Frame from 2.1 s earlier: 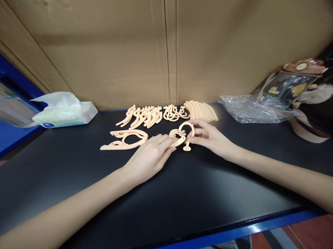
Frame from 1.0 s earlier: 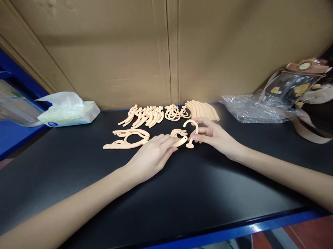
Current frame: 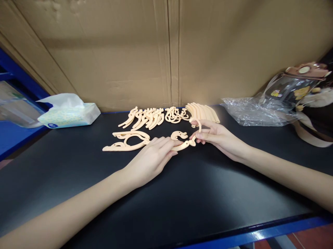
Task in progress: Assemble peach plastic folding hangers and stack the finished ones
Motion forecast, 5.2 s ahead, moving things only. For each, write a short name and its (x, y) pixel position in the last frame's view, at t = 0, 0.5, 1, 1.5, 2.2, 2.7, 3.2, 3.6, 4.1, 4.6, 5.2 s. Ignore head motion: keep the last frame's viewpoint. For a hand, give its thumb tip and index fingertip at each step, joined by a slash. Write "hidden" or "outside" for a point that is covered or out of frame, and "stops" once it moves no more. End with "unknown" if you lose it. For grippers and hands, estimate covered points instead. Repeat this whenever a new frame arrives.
peach plastic hanger hook: (200, 128) (198, 129) (197, 131) (198, 131) (195, 134) (196, 133) stops
peach curved hanger arm: (175, 149) (177, 151) (177, 151) stops
left hand: (175, 152)/(182, 147) (177, 155)/(184, 148) (176, 154)/(186, 147) (176, 154)/(185, 147) (178, 159)/(186, 152) (174, 156)/(185, 151) (174, 156)/(185, 151) (176, 157)/(188, 151) (176, 156)/(186, 151) (176, 156)/(185, 151) (174, 155)/(184, 149)
right hand: (195, 135)/(190, 123) (194, 136)/(189, 125) (195, 138)/(189, 122) (196, 138)/(188, 121) stops

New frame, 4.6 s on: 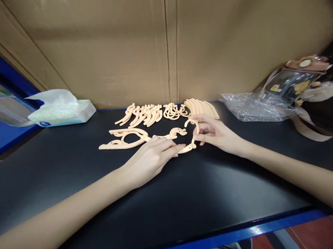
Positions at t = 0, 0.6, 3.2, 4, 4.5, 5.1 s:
peach plastic hanger hook: (197, 128) (198, 128) (183, 128) (177, 124) (180, 125) (182, 127)
peach curved hanger arm: (178, 151) (178, 150) (169, 163) (160, 161) stops
peach curved hanger arm: hidden hidden (195, 240) (193, 141) (193, 147) (191, 148)
left hand: (175, 153)/(184, 148) (173, 152)/(184, 145) (188, 146)/(182, 150) (181, 142)/(181, 143) (180, 140)/(184, 142) (181, 145)/(185, 143)
right hand: (194, 138)/(189, 120) (194, 136)/(189, 120) (203, 243)/(206, 246) (195, 143)/(193, 149) (191, 151)/(188, 148) (191, 152)/(190, 147)

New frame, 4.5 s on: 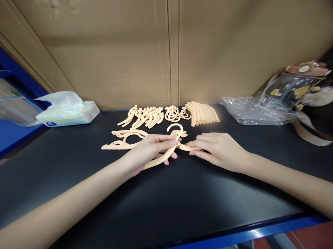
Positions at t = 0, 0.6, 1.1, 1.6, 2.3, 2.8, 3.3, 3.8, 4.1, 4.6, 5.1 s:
peach plastic hanger hook: (180, 127) (182, 129) (183, 128) (186, 130) (189, 135) (196, 140) (192, 138) (191, 145) (196, 147) (199, 146) (202, 139)
peach curved hanger arm: (159, 160) (159, 162) (159, 164) (161, 163) (158, 158) (147, 153) (146, 151) (178, 167) (183, 167) (190, 167) (193, 165)
peach curved hanger arm: (193, 149) (191, 149) (190, 153) (195, 155) (200, 153) (200, 147) (196, 142) (202, 144) (201, 143) (205, 143) (205, 139)
left hand: (180, 142)/(184, 144) (181, 146)/(185, 144) (182, 148)/(183, 150) (183, 150)/(187, 148) (183, 153)/(185, 157) (189, 163)/(181, 159) (188, 163)/(181, 157) (192, 174)/(189, 167) (191, 174)/(190, 167) (178, 146)/(180, 144) (177, 144)/(180, 140)
right hand: (191, 152)/(188, 149) (190, 153)/(190, 148) (192, 158)/(190, 153) (193, 159)/(187, 156) (194, 161)/(197, 159) (196, 161)/(197, 137) (197, 154)/(190, 147) (196, 150)/(203, 148) (205, 147)/(204, 148) (210, 136)/(220, 146) (207, 141)/(204, 140)

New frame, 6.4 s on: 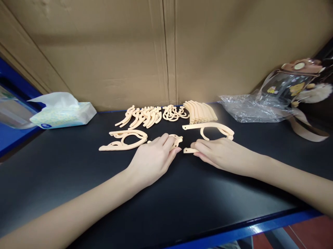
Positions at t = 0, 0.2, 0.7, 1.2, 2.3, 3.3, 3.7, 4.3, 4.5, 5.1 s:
peach plastic hanger hook: (207, 127) (206, 128) (202, 129) (200, 131) (199, 139) (201, 134) (200, 133) (197, 134) (199, 134) (200, 128)
peach curved hanger arm: (209, 125) (208, 126) (204, 127) (202, 128) (201, 136) (202, 131) (202, 130) (199, 130) (201, 131) (203, 124)
peach hanger end clip: (175, 142) (176, 147) (179, 152) (180, 156) (180, 159) (178, 159) (178, 159) (176, 156) (176, 160) (181, 133)
left hand: (178, 147)/(174, 148) (178, 151)/(172, 154) (180, 157)/(174, 160) (185, 160)/(171, 160) (184, 160)/(170, 159) (186, 165)/(172, 165) (187, 160)/(174, 161) (181, 156)/(176, 156) (179, 161)/(178, 161) (168, 154)/(186, 154)
right hand: (197, 154)/(197, 153) (197, 155)/(196, 151) (193, 158)/(194, 155) (194, 158)/(194, 159) (194, 159)/(193, 163) (195, 158)/(193, 158) (195, 158)/(190, 158) (204, 137)/(200, 139) (206, 137)/(200, 140) (212, 130)/(205, 134)

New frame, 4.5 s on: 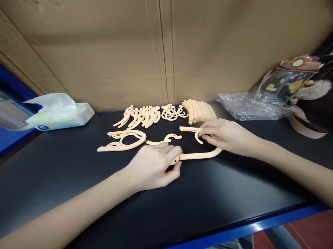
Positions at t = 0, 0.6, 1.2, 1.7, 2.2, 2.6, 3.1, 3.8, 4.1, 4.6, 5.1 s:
peach plastic hanger hook: (197, 133) (199, 127) (197, 129) (194, 131) (193, 136) (192, 142) (189, 143) (173, 140) (172, 145) (169, 149) (167, 148)
peach curved hanger arm: (201, 156) (201, 155) (199, 157) (199, 164) (196, 161) (197, 159) (196, 162) (164, 137) (163, 138) (165, 137) (162, 135)
peach curved hanger arm: (200, 130) (202, 123) (203, 127) (200, 129) (198, 133) (197, 139) (197, 140) (173, 153) (176, 154) (174, 159) (174, 159)
peach hanger end clip: (175, 160) (179, 132) (184, 139) (197, 155) (187, 155) (184, 148) (182, 145) (171, 134) (173, 137) (173, 138) (170, 136)
peach hanger end clip: (165, 140) (165, 140) (165, 140) (165, 140) (165, 140) (169, 136) (170, 136) (180, 136) (183, 140) (194, 149) (212, 147)
left hand: (177, 160)/(176, 161) (166, 154)/(185, 153) (182, 163)/(184, 160) (183, 171)/(194, 169) (176, 166)/(194, 162) (175, 150)/(172, 155) (178, 152)/(172, 156) (168, 139)/(166, 134) (168, 141)/(169, 137) (167, 140)/(170, 140) (162, 139)/(167, 137)
right hand: (204, 136)/(199, 140) (211, 129)/(204, 133) (207, 131)/(199, 123) (203, 131)/(195, 125) (202, 136)/(193, 131) (200, 142)/(190, 138) (197, 145)/(187, 138) (191, 155)/(179, 132) (197, 149)/(185, 132) (206, 148)/(194, 136) (215, 144)/(205, 145)

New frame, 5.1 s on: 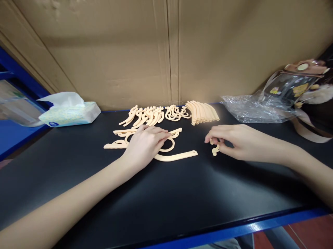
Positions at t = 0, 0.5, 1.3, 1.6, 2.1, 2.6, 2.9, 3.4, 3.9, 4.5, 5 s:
peach curved hanger arm: (177, 157) (181, 157) (183, 153) (184, 152) (187, 153) stops
peach hanger end clip: (215, 147) (209, 146) (203, 144) (203, 147) (202, 149) (201, 149) (200, 151) (202, 149) (201, 146) (205, 151) (205, 151)
left hand: (166, 138)/(171, 137) (186, 164)/(181, 159) unknown
right hand: (218, 144)/(207, 144) (212, 151)/(213, 150) (199, 148)/(209, 156) (198, 151)/(209, 157) (201, 153)/(207, 154) (201, 153)/(208, 153) (201, 153)/(206, 154) (200, 152)/(208, 158) (201, 144)/(211, 155) (198, 155)/(209, 157) (199, 155)/(208, 158)

